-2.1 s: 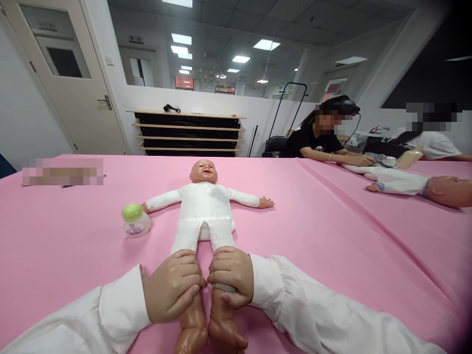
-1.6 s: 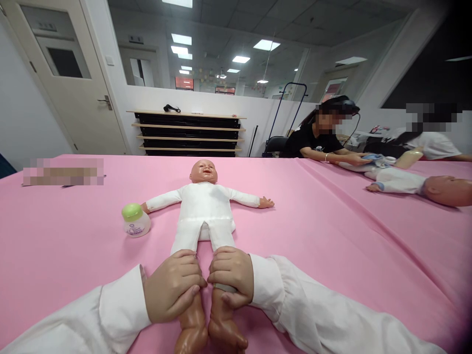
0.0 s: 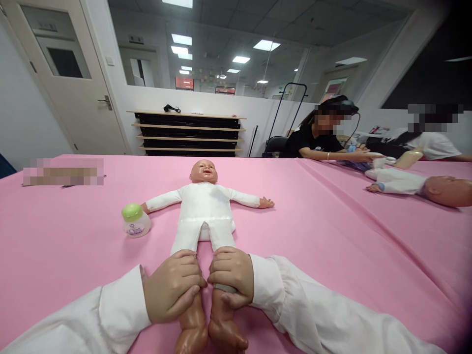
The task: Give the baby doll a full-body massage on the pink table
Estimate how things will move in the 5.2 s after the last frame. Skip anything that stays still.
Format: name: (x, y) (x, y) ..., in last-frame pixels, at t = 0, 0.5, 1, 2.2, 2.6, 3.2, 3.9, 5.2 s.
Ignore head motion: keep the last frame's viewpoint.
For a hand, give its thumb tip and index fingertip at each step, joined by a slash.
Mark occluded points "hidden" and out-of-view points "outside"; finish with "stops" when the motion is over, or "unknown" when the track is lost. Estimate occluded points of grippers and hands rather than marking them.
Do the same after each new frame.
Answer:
left hand: (198, 285)/(209, 293) (197, 286)/(207, 293) (198, 286)/(208, 293) (196, 287)/(207, 293) (182, 252)/(197, 252) (172, 222)/(174, 215) (183, 208)/(187, 206) unknown
right hand: (219, 302)/(208, 286) (217, 301)/(208, 285) (216, 301)/(208, 285) (218, 300)/(208, 285) (220, 328)/(207, 295) outside/(207, 307) outside/(213, 307) (227, 325)/(218, 309)

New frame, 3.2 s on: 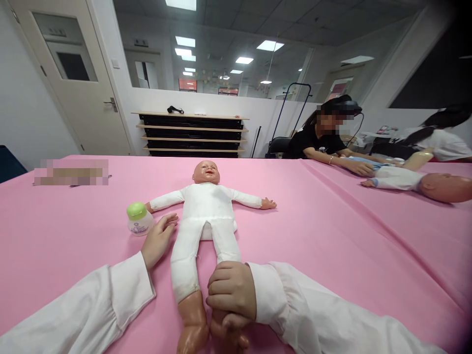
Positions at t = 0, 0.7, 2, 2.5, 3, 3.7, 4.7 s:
left hand: (175, 222)/(178, 214) (186, 208)/(190, 206) unknown
right hand: outside/(208, 306) outside/(215, 306) (228, 323)/(220, 307) (229, 314)/(216, 307) (229, 314)/(216, 307) (228, 311)/(218, 306) (222, 315)/(217, 305)

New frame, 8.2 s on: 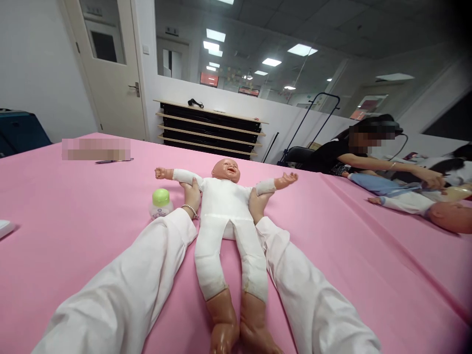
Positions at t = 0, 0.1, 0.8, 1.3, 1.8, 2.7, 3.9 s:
left hand: (193, 176)/(186, 174) (195, 175)/(182, 172) (201, 183)/(190, 170) (198, 183)/(187, 173) (196, 185)/(181, 167) (199, 207)/(201, 198) (205, 177)/(197, 166)
right hand: (252, 184)/(256, 180) (251, 183)/(256, 179) (242, 187)/(245, 176) (244, 189)/(248, 180) (244, 194)/(252, 183) (245, 198)/(239, 199) (243, 182)/(245, 171)

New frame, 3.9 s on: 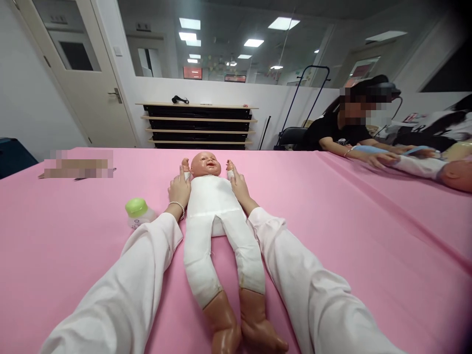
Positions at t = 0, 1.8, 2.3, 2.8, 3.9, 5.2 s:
left hand: (191, 176)/(181, 165) (185, 209)/(189, 199) (187, 208)/(182, 186) (190, 184)/(175, 170) (187, 179)/(185, 170) (188, 195)/(187, 184)
right hand: (232, 175)/(233, 162) (244, 190)/(241, 186) (239, 196)/(240, 187) (237, 179)/(244, 166) unknown

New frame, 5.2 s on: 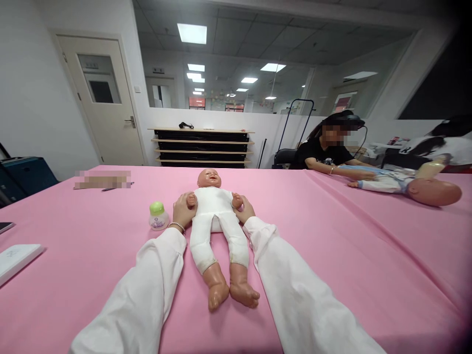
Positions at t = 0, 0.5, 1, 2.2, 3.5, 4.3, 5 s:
left hand: (194, 202)/(194, 194) (196, 219)/(195, 213) (194, 208)/(191, 195) (193, 188)/(185, 182) (194, 189)/(192, 184) (195, 194)/(180, 179) (194, 203)/(193, 194)
right hand: (232, 207)/(232, 199) (234, 200)/(231, 200) (231, 207)/(237, 190) (235, 188)/(241, 184) (233, 190)/(234, 183) (231, 195)/(240, 178) (236, 201)/(234, 196)

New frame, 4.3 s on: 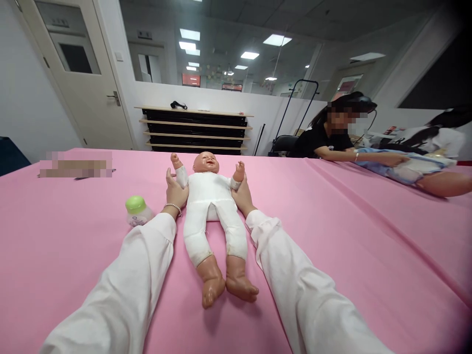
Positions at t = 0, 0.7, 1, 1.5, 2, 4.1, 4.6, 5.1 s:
left hand: (188, 185)/(169, 167) (187, 196)/(186, 185) (185, 200)/(185, 189) (184, 206)/(187, 194) (183, 205)/(185, 194) (187, 174)/(177, 168) (187, 175)/(173, 166) (188, 177)/(187, 168)
right hand: (230, 186)/(241, 167) (235, 194)/(233, 187) (236, 200)/(236, 187) (235, 200)/(239, 189) (242, 196)/(244, 190) (233, 174)/(241, 166) (231, 178)/(233, 166) (231, 178)/(229, 167)

